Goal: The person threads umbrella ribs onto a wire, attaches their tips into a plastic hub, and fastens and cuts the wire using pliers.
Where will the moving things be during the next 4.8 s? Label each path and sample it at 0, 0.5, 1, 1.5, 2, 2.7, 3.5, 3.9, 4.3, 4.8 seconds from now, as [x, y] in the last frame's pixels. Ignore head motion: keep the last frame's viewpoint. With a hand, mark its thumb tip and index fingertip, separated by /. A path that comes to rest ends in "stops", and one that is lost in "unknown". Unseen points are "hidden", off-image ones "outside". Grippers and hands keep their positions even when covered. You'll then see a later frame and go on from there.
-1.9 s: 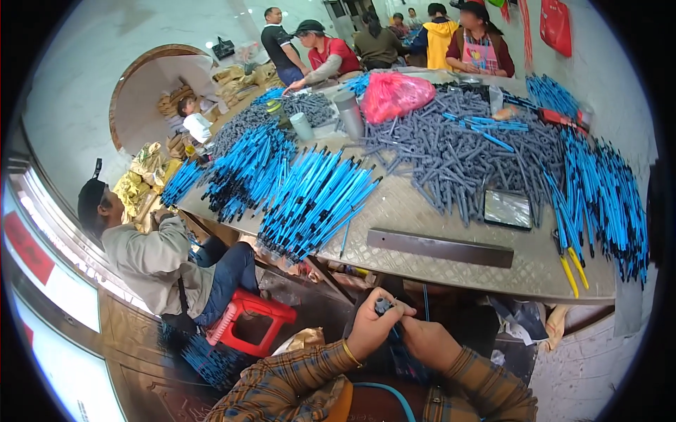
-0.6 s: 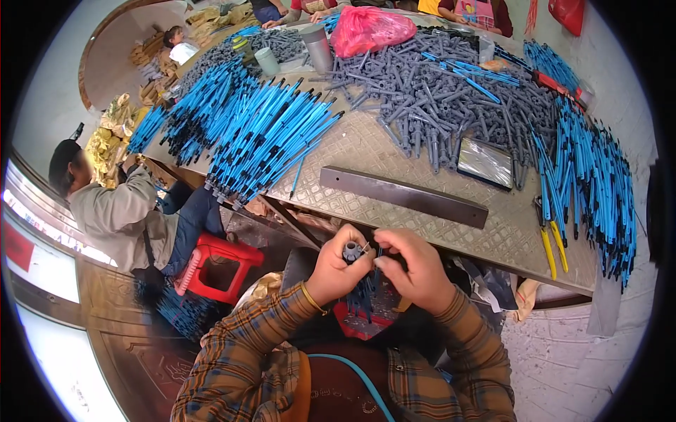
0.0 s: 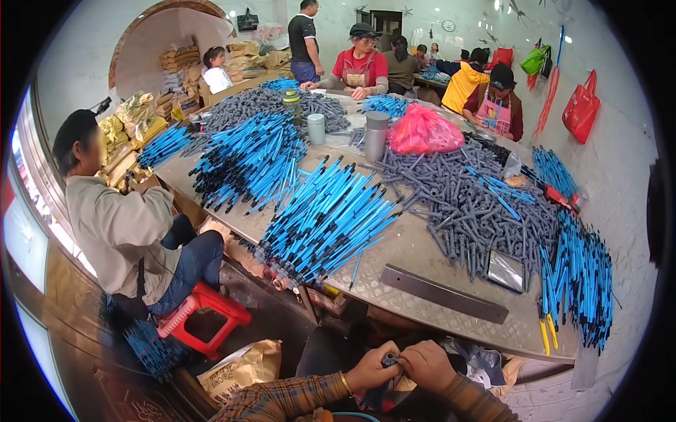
bundle of blue umbrella ribs wired to a gray runner: [380, 388] [405, 380] [407, 403] [404, 387] [399, 388] [404, 391] [405, 388] [400, 382] stops
yellow-handled pliers: [546, 325] [546, 325] [546, 325] [538, 318] [535, 330] [455, 379] [446, 394] [439, 398] [436, 393] [430, 403]
left hand: [402, 369]/[397, 359] [415, 383]/[410, 373] [423, 398]/[419, 392] [416, 380]/[412, 375] [412, 376]/[407, 371] [419, 384]/[415, 377] [412, 399]/[411, 385] [412, 396]/[416, 378] [409, 400]/[415, 376] [410, 402]/[419, 377]
right hand: [402, 364]/[404, 357] [417, 381]/[417, 371] [456, 381]/[457, 375] [541, 317]/[549, 311] [533, 346]/[540, 343] [481, 384]/[482, 372] [461, 408]/[461, 408] [446, 409]/[437, 387] [451, 410]/[452, 386] [444, 417]/[431, 398]

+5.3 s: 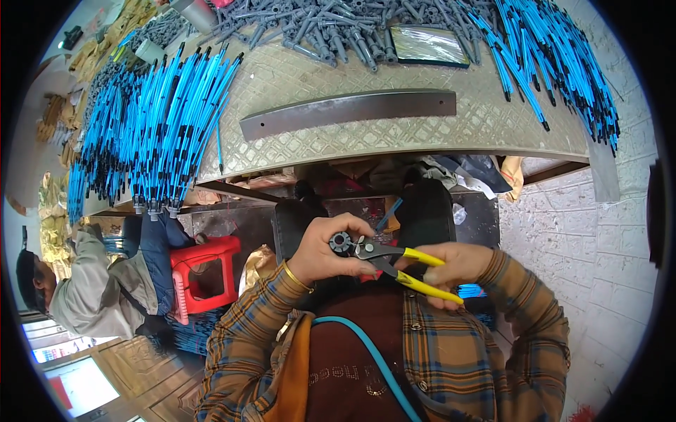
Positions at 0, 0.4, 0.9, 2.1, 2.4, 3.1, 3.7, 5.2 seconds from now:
bundle of blue umbrella ribs wired to a gray runner: [343, 247] [345, 243] [349, 251] [342, 258] [335, 263] [314, 253] [327, 249] [343, 247]
yellow-handled pliers: [404, 266] [403, 249] [409, 266] [388, 244] [371, 223] [345, 232] [379, 252] [404, 255]
left hand: [373, 274]/[368, 240] [377, 266]/[370, 230] [381, 273]/[379, 245] [366, 247]/[359, 209] [279, 240]/[319, 185] [335, 262]/[331, 231] [342, 250]/[336, 235] [361, 254]/[363, 226]
right hand: [431, 288]/[401, 251] [416, 266]/[405, 234] [424, 269]/[417, 276] [404, 270]/[414, 250] [378, 257]/[377, 240] [349, 254]/[344, 238] [393, 282]/[377, 255] [417, 285]/[391, 247]

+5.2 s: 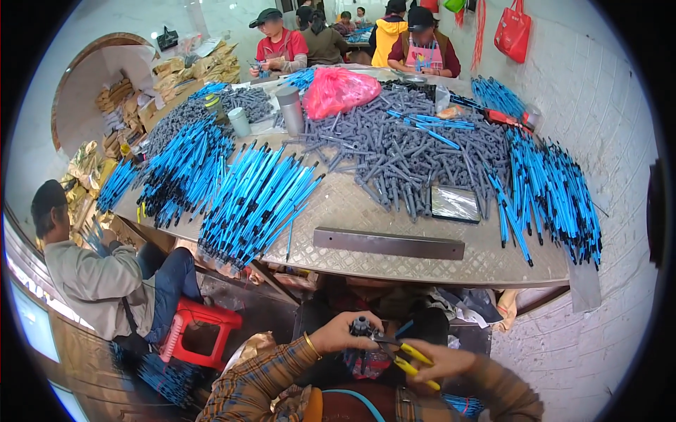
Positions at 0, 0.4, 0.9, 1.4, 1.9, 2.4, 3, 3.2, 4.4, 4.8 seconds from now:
bundle of blue umbrella ribs wired to a gray runner: [361, 343] [363, 346] [358, 330] [359, 334] [361, 341] [364, 338] [359, 341] [360, 340] [360, 339] [358, 347]
yellow-handled pliers: [406, 357] [407, 359] [403, 343] [398, 354] [398, 360] [399, 370] [406, 359] [406, 356] [405, 353] [398, 341]
left hand: [374, 349]/[380, 331] [375, 353]/[382, 334] [374, 347]/[378, 326] [367, 354]/[375, 333] [373, 356]/[378, 337] [373, 362]/[384, 336] [372, 364]/[381, 347] [373, 362]/[382, 345] [374, 356]/[374, 345] [372, 344]/[374, 326]
right hand: [412, 378]/[396, 351] [417, 382]/[403, 357] [422, 363]/[414, 329] [411, 374]/[395, 356] [408, 379]/[400, 350] [401, 383]/[392, 391] [417, 366]/[411, 374] [418, 365]/[412, 372] [408, 371]/[409, 366] [404, 361]/[414, 348]

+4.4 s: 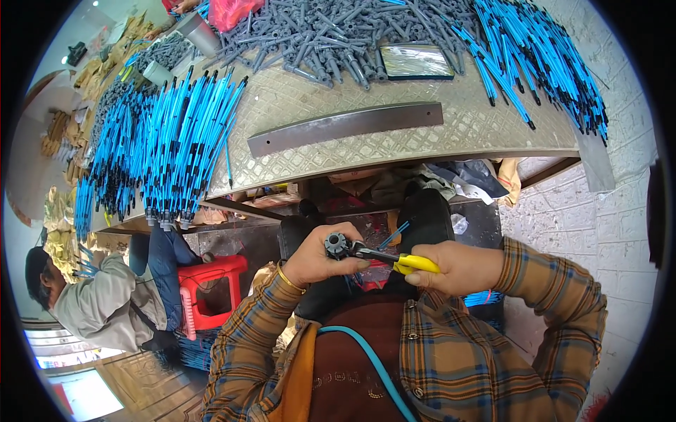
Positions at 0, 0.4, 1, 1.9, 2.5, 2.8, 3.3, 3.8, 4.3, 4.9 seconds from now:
bundle of blue umbrella ribs wired to a gray runner: [340, 251] [342, 260] [338, 259] [346, 264] [348, 262] [294, 247] [352, 260] [345, 304] [338, 321] [340, 322]
yellow-handled pliers: [397, 260] [385, 244] [386, 242] [388, 244] [490, 127] stops
left hand: [362, 269]/[360, 254] [357, 252]/[354, 229] [346, 254]/[347, 229] [357, 257]/[355, 241] [363, 252]/[360, 235] [267, 226]/[269, 213] [256, 214]/[274, 208] [288, 264]/[309, 255] [314, 327]/[315, 317] [329, 325]/[328, 309]
right hand: [407, 282]/[408, 273] [399, 268]/[410, 247] [399, 266]/[400, 260] [403, 271]/[405, 254] [498, 156]/[503, 133] [456, 184]/[455, 149] [357, 256]/[339, 207] [362, 311]/[339, 295] [357, 329]/[338, 302] [349, 328]/[338, 303]

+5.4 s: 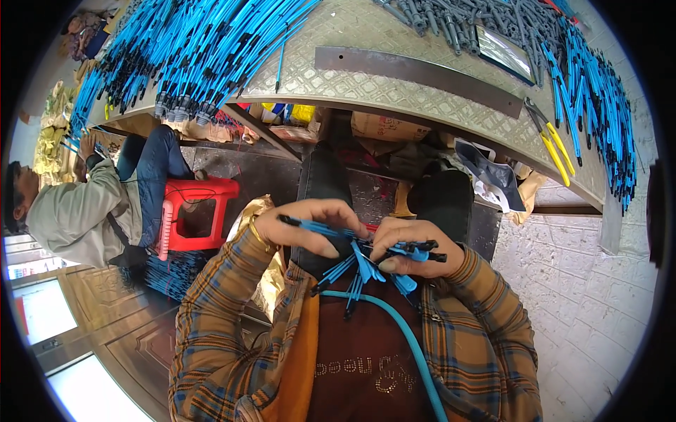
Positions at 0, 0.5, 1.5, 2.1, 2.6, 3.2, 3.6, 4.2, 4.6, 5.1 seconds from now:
bundle of blue umbrella ribs wired to a gray runner: [365, 262] [394, 253] [404, 254] [386, 268] [384, 268] [382, 269] [384, 272] [388, 273] [389, 252] [359, 240]
left hand: [333, 253]/[355, 228] [327, 221]/[367, 192] [370, 237]/[376, 233] [370, 249]/[369, 241] [369, 251]/[369, 243] [376, 249]/[373, 244] [371, 250]/[371, 244] [376, 255]/[378, 245] [374, 254]/[380, 245] [346, 224]/[358, 219]
right hand: [385, 272]/[374, 259] [420, 254]/[410, 248] [425, 253]/[417, 241] [394, 270]/[404, 259] [395, 266]/[398, 257] [393, 275]/[390, 263] [392, 276]/[390, 266] [388, 268]/[391, 254] [384, 260]/[389, 236] [415, 221]/[382, 175]

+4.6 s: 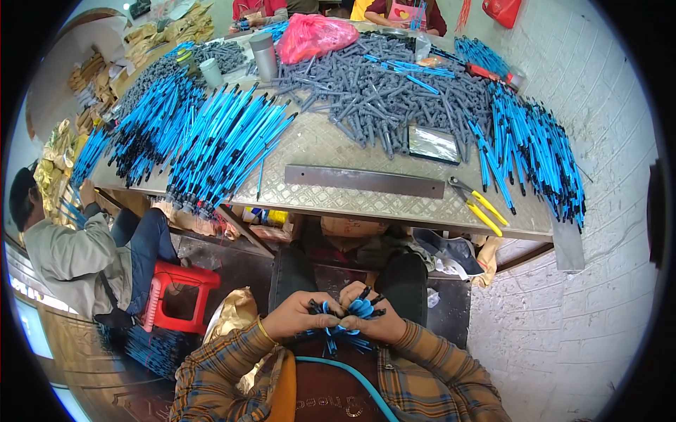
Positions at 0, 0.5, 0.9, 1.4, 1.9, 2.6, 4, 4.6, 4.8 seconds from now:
bundle of blue umbrella ribs wired to a gray runner: [346, 319] [319, 307] [326, 327] [327, 326] [328, 324] [329, 314] [357, 315] [324, 327] [325, 329]
gray notched plastic hub: hidden hidden hidden hidden hidden hidden [338, 211] [324, 310] [325, 315]
left hand: [334, 320]/[340, 314] [309, 295]/[317, 291] [315, 325]/[323, 316] [315, 320]/[329, 313] [315, 321]/[330, 314] [309, 301]/[325, 299] [337, 220]/[345, 205] [318, 310]/[327, 303] [317, 316]/[328, 307]
right hand: [342, 324]/[345, 307] [356, 288]/[334, 261] [338, 344]/[328, 302] [324, 341]/[327, 311] [334, 338]/[326, 321] [334, 316]/[326, 308] [350, 325]/[337, 318] [330, 332]/[318, 322] [329, 331]/[318, 323]

